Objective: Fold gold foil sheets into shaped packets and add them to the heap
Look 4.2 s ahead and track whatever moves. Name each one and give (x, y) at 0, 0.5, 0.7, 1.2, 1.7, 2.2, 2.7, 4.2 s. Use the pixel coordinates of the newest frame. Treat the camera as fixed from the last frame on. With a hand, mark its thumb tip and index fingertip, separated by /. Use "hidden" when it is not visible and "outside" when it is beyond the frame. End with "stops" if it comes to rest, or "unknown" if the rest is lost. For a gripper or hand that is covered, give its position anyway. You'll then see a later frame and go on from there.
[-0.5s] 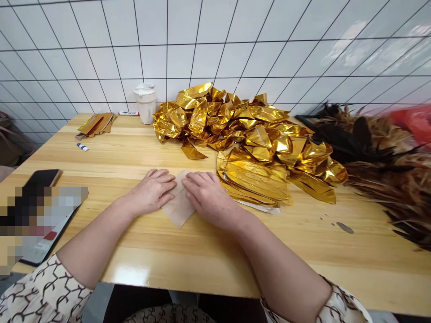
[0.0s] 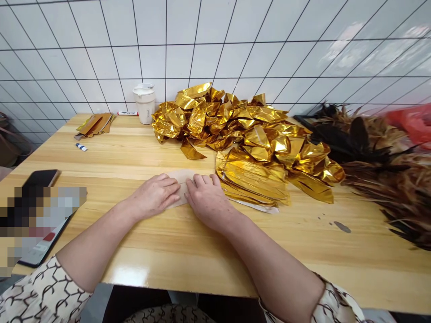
gold foil sheet with paper backing: (181, 187) (180, 182) (180, 180) (180, 182) (181, 182) (180, 180) stops
left hand: (180, 196)/(179, 193) (175, 194)/(175, 190) (178, 196)/(180, 188) (169, 196)/(167, 190) (160, 195)/(165, 191) (163, 191)/(165, 191) (161, 180)/(168, 177) (171, 191)/(173, 186)
right hand: (185, 191)/(186, 184) (182, 189)/(187, 185) (177, 193)/(182, 180) (187, 197)/(195, 187) (191, 197)/(197, 189) (197, 193)/(196, 189) (194, 179)/(195, 184) (190, 186)/(191, 184)

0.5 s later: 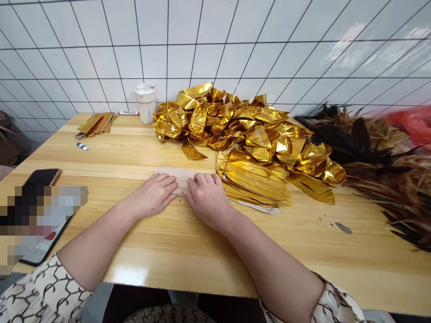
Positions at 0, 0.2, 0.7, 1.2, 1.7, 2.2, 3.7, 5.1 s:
left hand: (176, 194)/(176, 190) (179, 196)/(180, 188) (170, 196)/(168, 190) (161, 195)/(165, 191) (164, 191)/(166, 191) (162, 180)/(169, 177) (172, 191)/(173, 186) (177, 196)/(178, 185)
right hand: (183, 190)/(188, 185) (178, 193)/(182, 180) (188, 197)/(195, 187) (191, 197)/(197, 189) (197, 193)/(196, 189) (195, 179)/(196, 184) (190, 186)/(192, 184) (202, 185)/(203, 189)

